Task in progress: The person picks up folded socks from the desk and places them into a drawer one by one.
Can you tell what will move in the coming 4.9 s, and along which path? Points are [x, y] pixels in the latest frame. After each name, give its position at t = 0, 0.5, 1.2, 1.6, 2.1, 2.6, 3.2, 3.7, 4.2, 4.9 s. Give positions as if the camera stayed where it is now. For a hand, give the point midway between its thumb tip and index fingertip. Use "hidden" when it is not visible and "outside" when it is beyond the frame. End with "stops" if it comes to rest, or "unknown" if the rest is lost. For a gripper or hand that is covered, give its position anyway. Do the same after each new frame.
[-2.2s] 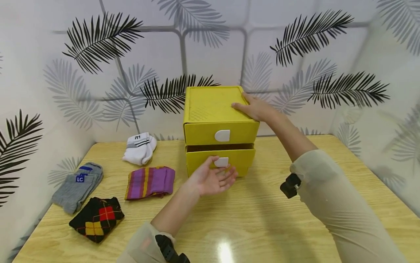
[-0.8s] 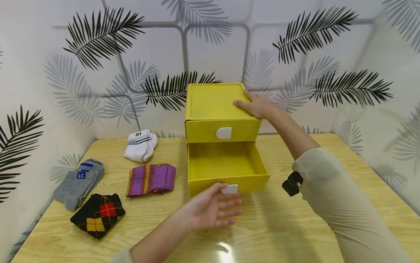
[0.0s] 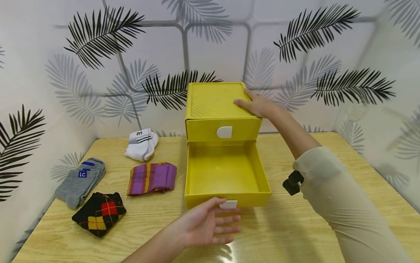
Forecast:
purple striped socks: [152, 178] [152, 178] [152, 178] [152, 179] [156, 181] [168, 184] [169, 184] [168, 182] [167, 176] [159, 162]
left hand: [233, 198] [234, 203] [194, 176] [162, 164] [165, 171] [171, 174] [175, 173] [172, 172] [168, 167] [159, 153]

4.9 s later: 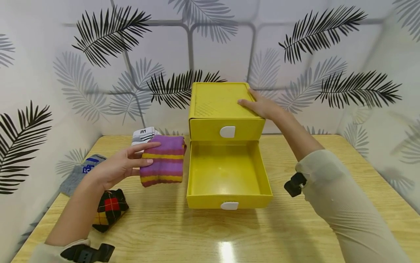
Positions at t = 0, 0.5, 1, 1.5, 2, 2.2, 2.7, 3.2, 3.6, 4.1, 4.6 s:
purple striped socks: [163, 160] [189, 163] [230, 169] [242, 170] [244, 174] stops
black argyle socks: [106, 209] [106, 209] [106, 209] [106, 209] [106, 209] [106, 209] [106, 209] [106, 209] [106, 208] [121, 197] [150, 183]
left hand: [163, 151] [186, 152] [220, 158] [232, 159] [236, 167] [235, 167] [213, 162] [161, 171] [129, 208] [139, 196] [167, 181]

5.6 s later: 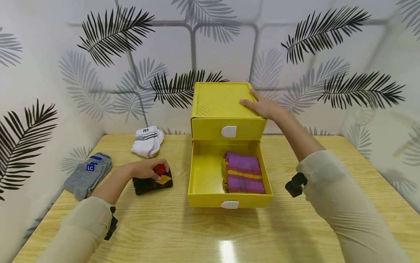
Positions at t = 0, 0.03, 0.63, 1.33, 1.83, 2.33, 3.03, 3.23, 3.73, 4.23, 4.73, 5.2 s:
black argyle socks: [153, 179] [154, 179] [156, 179] [157, 182] [161, 179] [160, 164] [188, 158] [203, 163] [214, 173] [210, 176] [211, 170] [211, 170]
left hand: [169, 173] [169, 172] [163, 175] [166, 175] [168, 171] [165, 155] [189, 149] [202, 153] [216, 165] [215, 159] [234, 192] [238, 205]

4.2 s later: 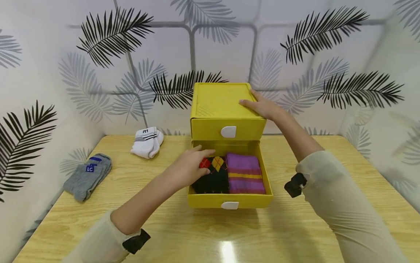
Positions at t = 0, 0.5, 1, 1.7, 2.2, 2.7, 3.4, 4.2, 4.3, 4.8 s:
yellow drawer with white handle: [230, 200] [230, 200] [231, 200] [231, 192] [230, 183] [227, 167] [225, 151] stops
left hand: [215, 160] [234, 192] [239, 205] [238, 192] [236, 183] [233, 167] [232, 153] [230, 167] stops

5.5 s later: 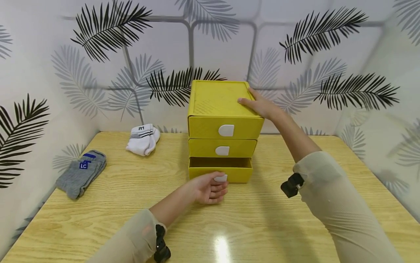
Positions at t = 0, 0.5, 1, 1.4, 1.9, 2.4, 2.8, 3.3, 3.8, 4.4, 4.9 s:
yellow drawer with white handle: [220, 174] [221, 185] [222, 192] [223, 199] [224, 208] [224, 215] stops
white socks with black stripes: [143, 140] [143, 140] [143, 140] [143, 140] [143, 140] [143, 140] [143, 140] [143, 140] [143, 140] [146, 144] [152, 154]
left hand: [226, 174] [227, 185] [229, 192] [229, 198] [231, 207] [231, 213] [233, 221] [200, 175] [157, 140] [161, 152] [165, 159]

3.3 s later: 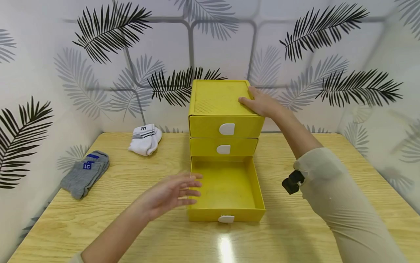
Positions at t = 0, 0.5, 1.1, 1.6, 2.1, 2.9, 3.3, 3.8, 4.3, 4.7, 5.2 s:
white socks with black stripes: [145, 140] [145, 140] [147, 144] [153, 154] [154, 156] [157, 159] [158, 160] [160, 159] [163, 170] [183, 177] [218, 188]
left hand: [201, 174] [159, 140] [162, 152] [167, 158] [158, 154] [161, 154] [160, 155] [161, 154] [164, 163] [182, 169] [213, 175]

